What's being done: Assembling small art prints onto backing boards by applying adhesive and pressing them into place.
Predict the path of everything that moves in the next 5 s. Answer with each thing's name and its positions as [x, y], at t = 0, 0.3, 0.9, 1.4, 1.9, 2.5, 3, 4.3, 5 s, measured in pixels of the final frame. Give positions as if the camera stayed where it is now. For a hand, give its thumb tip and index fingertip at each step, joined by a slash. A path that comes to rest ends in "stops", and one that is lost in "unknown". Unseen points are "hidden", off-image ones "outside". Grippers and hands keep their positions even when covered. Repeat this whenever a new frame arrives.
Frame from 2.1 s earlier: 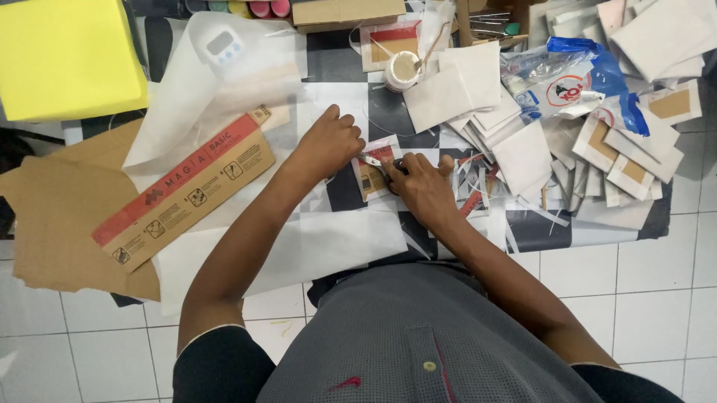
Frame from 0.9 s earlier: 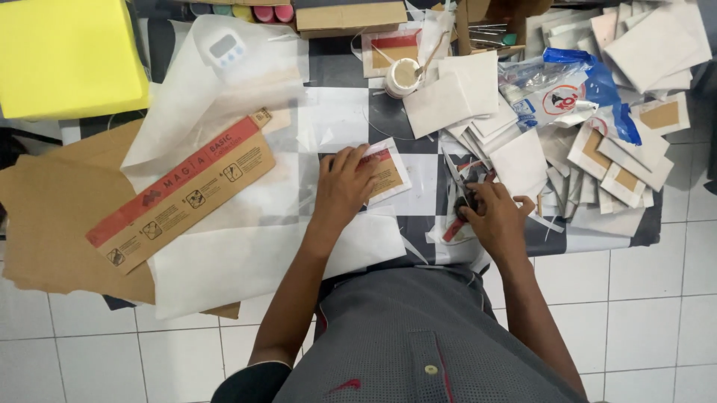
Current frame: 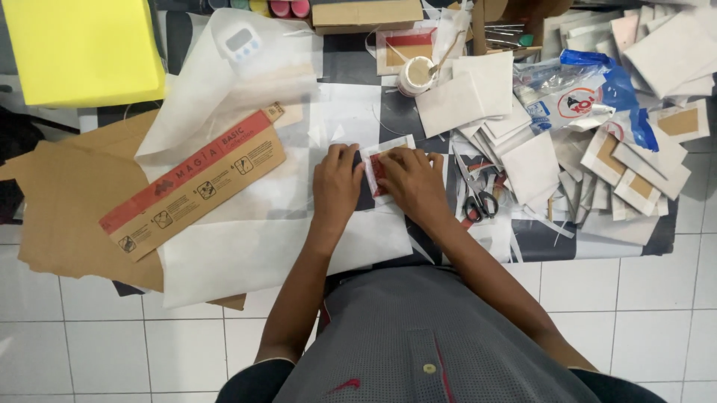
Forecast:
left hand: [363, 163]/[357, 146] [364, 160]/[362, 149] [364, 161]/[369, 153] [366, 159]/[369, 156] [366, 160]/[367, 156] stops
right hand: [378, 177]/[381, 160] [378, 176]/[380, 158] [379, 175]/[380, 156] [381, 174]/[387, 142] [380, 177]/[377, 153] [380, 174]/[377, 161] [380, 175]/[376, 158] [379, 175]/[378, 162] [375, 180]/[369, 167]

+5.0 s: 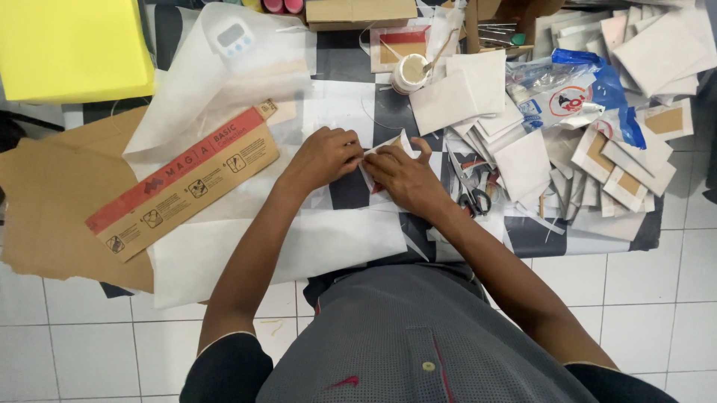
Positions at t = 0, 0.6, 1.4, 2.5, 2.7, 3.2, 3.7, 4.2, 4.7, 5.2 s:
black-handled scissors: [468, 188] [468, 188] [468, 188] [429, 182] [410, 173] [386, 169] stops
left hand: [361, 158]/[358, 156] [358, 158]/[353, 156] [362, 156]/[358, 157] [362, 157]/[358, 158] [363, 155]/[359, 157] [359, 157]/[361, 157] [359, 159]/[360, 159] [358, 159]/[361, 158] [360, 159]/[359, 158] [341, 141]/[340, 141]
right hand: [370, 179]/[364, 166] [370, 179]/[366, 166] [478, 189]/[485, 180] [451, 202]/[437, 178] [425, 197]/[415, 169] [398, 189]/[388, 165] [402, 186]/[387, 165] [400, 184]/[385, 166] [401, 183]/[387, 168] [401, 181]/[391, 170]

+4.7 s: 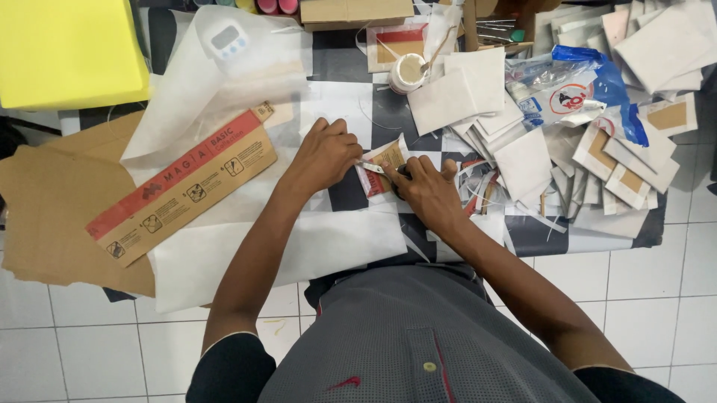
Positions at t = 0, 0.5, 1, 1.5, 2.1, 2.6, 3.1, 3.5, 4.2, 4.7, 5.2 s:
black-handled scissors: [381, 169] [381, 169] [447, 170] [463, 185] [469, 191] stops
left hand: [358, 159]/[357, 158] [338, 142]/[337, 142] [353, 154]/[348, 129] [380, 170]/[367, 145] [376, 163]/[360, 142] [380, 165]/[365, 139] [379, 162]/[370, 138] [363, 162]/[370, 147] [365, 157]/[367, 141] [368, 160]/[371, 145] [361, 155]/[371, 142]
right hand: [400, 182]/[385, 168] [399, 181]/[389, 170] [446, 188]/[454, 168] [463, 190]/[471, 169] [390, 160]/[381, 138] [397, 152]/[372, 136] [397, 152]/[372, 137] [394, 152]/[373, 141] [378, 164]/[380, 151] [377, 176]/[379, 152] [372, 176]/[371, 151]

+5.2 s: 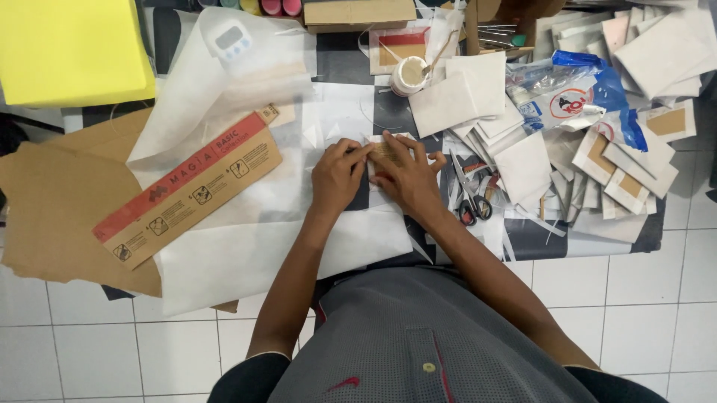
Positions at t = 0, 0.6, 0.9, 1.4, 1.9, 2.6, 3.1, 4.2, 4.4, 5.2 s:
black-handled scissors: [468, 196] [468, 196] [468, 196] [468, 196] [468, 196] [468, 196] [468, 196] [471, 201] [472, 201] [440, 176]
left hand: [361, 158]/[372, 145] [364, 136]/[365, 134] [370, 139]/[366, 140] [366, 139]/[366, 139] [367, 141]/[366, 137] stops
right hand: [373, 179]/[372, 154] [373, 179]/[370, 152] [373, 179]/[372, 153] [374, 181]/[371, 150] [375, 181]/[372, 148] [379, 178]/[377, 149] [380, 180]/[376, 157] [472, 210]/[478, 201] [466, 217]/[479, 201] [451, 201]/[447, 170]

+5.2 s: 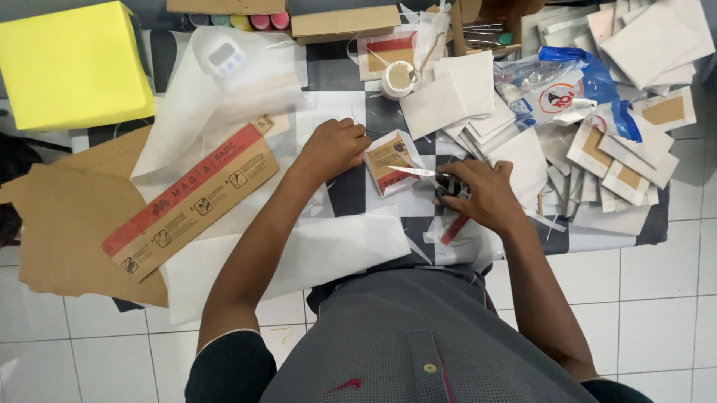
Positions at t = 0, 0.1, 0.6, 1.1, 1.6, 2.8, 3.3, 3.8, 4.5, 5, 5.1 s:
black-handled scissors: [431, 176] [418, 167] [388, 158] [387, 158] [385, 157] [387, 159] [435, 164] [463, 187] [460, 193] stops
left hand: [362, 148]/[360, 147] [361, 147]/[361, 148] [361, 146]/[364, 145] [360, 146]/[364, 143] [358, 148]/[363, 143] [337, 133]/[342, 129] [330, 157]/[338, 136] [382, 179]/[375, 162] [364, 185]/[359, 166] [353, 165]/[356, 148] [359, 147]/[356, 126]
right hand: [445, 200]/[439, 169] [435, 191]/[428, 161] [403, 180]/[399, 159] [403, 177]/[392, 151] [405, 175]/[394, 153] [408, 173]/[397, 156] [435, 178]/[433, 156] [462, 202]/[469, 187] [408, 194]/[404, 172] [411, 180]/[405, 163] [411, 163]/[409, 140]

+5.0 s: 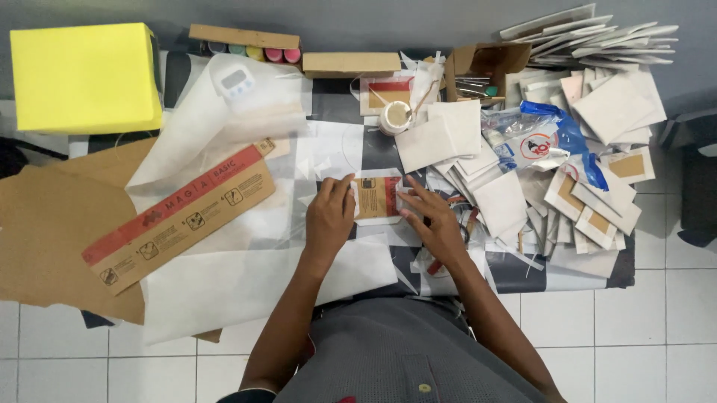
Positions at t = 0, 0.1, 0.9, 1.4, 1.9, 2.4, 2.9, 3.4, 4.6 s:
thin wooden glue brush: [421, 98] [421, 98] [411, 104] [413, 103] [404, 118] [414, 102] [415, 101] [413, 109] [374, 188]
left hand: [350, 191]/[353, 175] [356, 174]/[355, 154] [391, 140]/[380, 103] [393, 139]/[382, 103] [394, 143]/[384, 104] [392, 140]/[384, 104] [392, 139]/[384, 105] [391, 141]/[383, 105] [344, 215]/[355, 202]
right hand: [403, 209]/[398, 192] [405, 192]/[404, 171] [400, 109]/[396, 105] [399, 116]/[396, 115] [396, 117]/[396, 114] [395, 113]/[393, 109] [399, 109]/[397, 107] [412, 107]/[409, 104] [387, 202]/[387, 195]

